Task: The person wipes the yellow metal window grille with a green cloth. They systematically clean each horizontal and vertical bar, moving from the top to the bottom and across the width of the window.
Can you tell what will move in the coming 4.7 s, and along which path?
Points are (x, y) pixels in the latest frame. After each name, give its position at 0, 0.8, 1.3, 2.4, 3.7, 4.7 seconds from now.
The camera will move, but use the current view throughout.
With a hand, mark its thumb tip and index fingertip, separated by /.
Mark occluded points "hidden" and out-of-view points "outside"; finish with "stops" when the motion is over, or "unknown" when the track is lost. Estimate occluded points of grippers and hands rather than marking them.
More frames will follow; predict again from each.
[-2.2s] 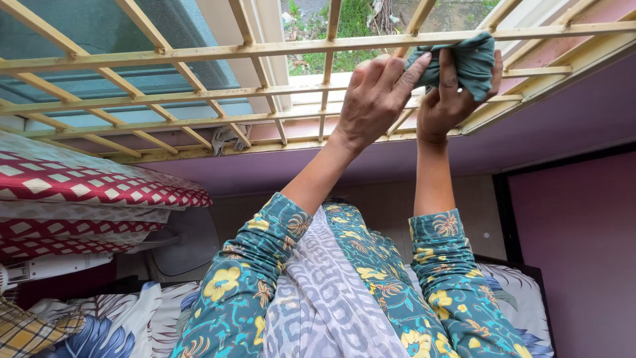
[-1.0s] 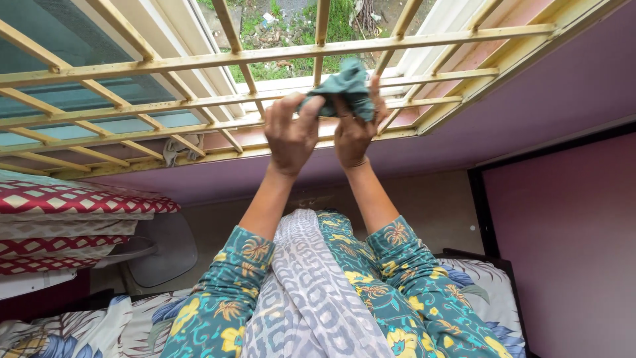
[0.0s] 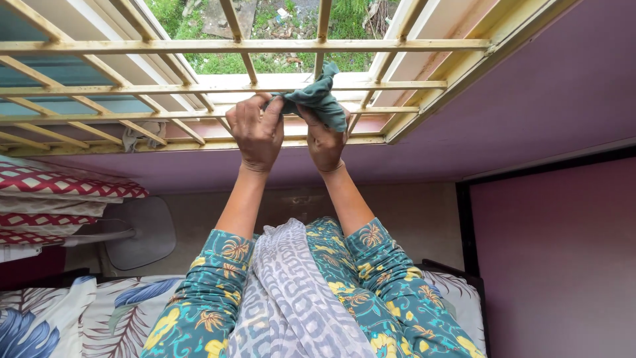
green cloth: (316, 98) (308, 114) (339, 112) (207, 119) outside (243, 69)
left hand: (279, 107)/(279, 96) (278, 124)/(281, 110) (305, 125)/(311, 113) (176, 130)/(176, 118) outside (248, 97)/(241, 92)
right hand: (310, 113)/(305, 103) (314, 129)/(311, 111) (338, 128)/(340, 112) (220, 136)/(216, 121) outside (257, 96)/(255, 96)

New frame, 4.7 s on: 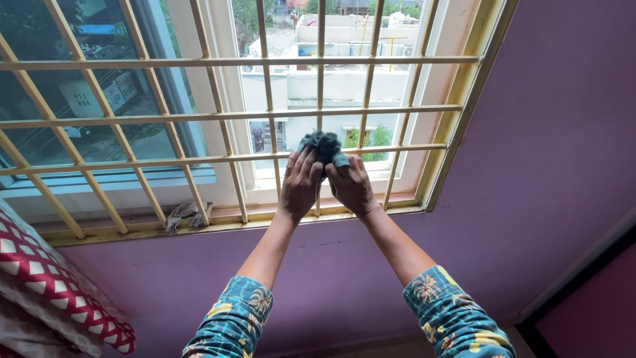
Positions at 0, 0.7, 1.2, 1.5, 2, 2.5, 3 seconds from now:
green cloth: (322, 147) (367, 153) (409, 132) (398, 155) (374, 188) (340, 183) (298, 191)
left hand: (324, 169)/(320, 162) (357, 169)/(360, 160) (386, 147)/(391, 133) (378, 171)/(384, 157) (372, 207)/(378, 201) (321, 188)/(324, 180) (278, 196)/(278, 188)
right hand: (330, 170)/(329, 168) (363, 171)/(364, 164) (384, 141)/(402, 132) (382, 170)/(385, 159) (371, 201)/(376, 190) (319, 192)/(332, 172) (286, 199)/(286, 187)

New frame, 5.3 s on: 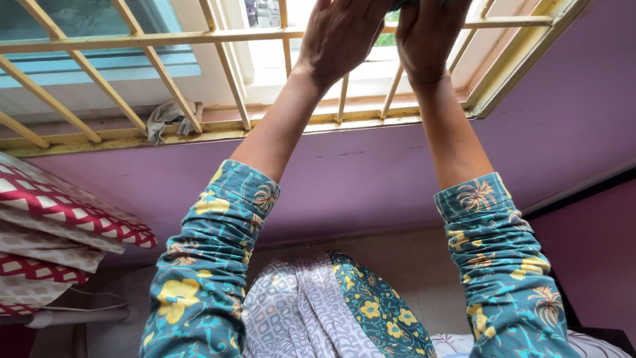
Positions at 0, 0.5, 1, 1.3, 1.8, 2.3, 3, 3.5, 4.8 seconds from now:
green cloth: hidden (478, 9) outside outside outside (452, 1) (383, 16) (416, 19) (408, 73)

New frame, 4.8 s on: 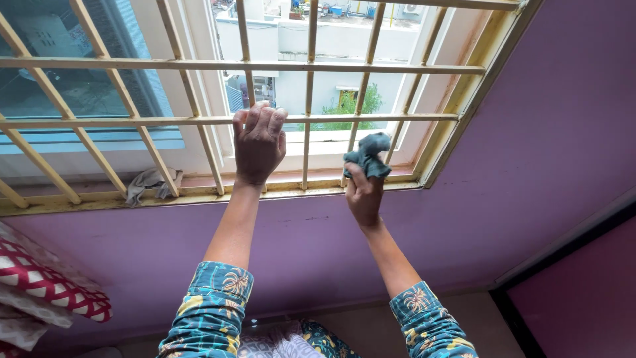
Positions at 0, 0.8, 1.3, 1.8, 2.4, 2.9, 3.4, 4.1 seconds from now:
green cloth: (369, 157) (357, 171) (346, 193) (264, 86) (207, 124) (215, 187) (232, 52) (285, 29)
left hand: (277, 123)/(284, 111) (280, 121)/(286, 114) (278, 124)/(286, 116) (260, 129)/(275, 114) (232, 199)/(234, 180) (231, 198)/(227, 181) (222, 199)/(225, 178) (243, 62)/(224, 34)
right hand: (354, 168)/(348, 162) (342, 181)/(351, 168) (337, 199)/(341, 190) (249, 106)/(243, 79) (213, 143)/(198, 125) (212, 190)/(211, 174) (180, 56)/(167, 29) (240, 29)/(236, 4)

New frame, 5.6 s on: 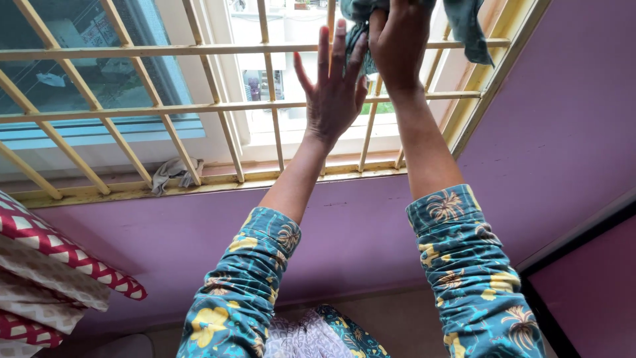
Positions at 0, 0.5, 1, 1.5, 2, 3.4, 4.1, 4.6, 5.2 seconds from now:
green cloth: (417, 15) (424, 76) (458, 41) (453, 87) (425, 92) (282, 125) (261, 74) (302, 88) (345, 100)
left hand: (361, 74)/(362, 38) (378, 108)/(374, 82) (409, 114)/(412, 85) (410, 122)/(415, 85) (394, 124)/(393, 97) (277, 143)/(280, 134) (251, 89)/(242, 65) (267, 116)/(258, 88) (264, 116)/(258, 93)
right hand: (381, 13)/outside (404, 76)/(414, 66) (441, 44)/(449, 31) (440, 91)/(448, 91) (401, 101)/(413, 99) (291, 115)/(295, 106) (266, 106)/(254, 89) (309, 97)/(305, 92) (349, 105)/(351, 100)

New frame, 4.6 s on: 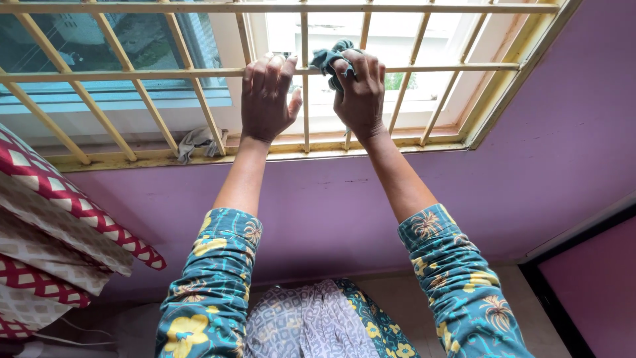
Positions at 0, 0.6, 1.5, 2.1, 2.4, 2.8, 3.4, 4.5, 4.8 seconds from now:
green cloth: (334, 62) (376, 76) (309, 125) (314, 132) (363, 89) (338, 125) (390, 62) (402, 126) (403, 108)
left hand: (296, 89)/(291, 58) (294, 88)/(291, 63) (290, 84)/(294, 61) (302, 86)/(294, 62) (301, 85)/(294, 64) (299, 86)/(293, 65) (367, 77)/(367, 59) (352, 97)/(369, 58) (339, 97)/(369, 60)
right hand: (340, 72)/(338, 65) (379, 82)/(383, 77) (300, 134)/(306, 125) (305, 131)/(311, 127) (359, 94)/(362, 82) (339, 140)/(335, 133) (393, 73)/(395, 65) (399, 123)/(400, 119) (394, 117)/(399, 105)

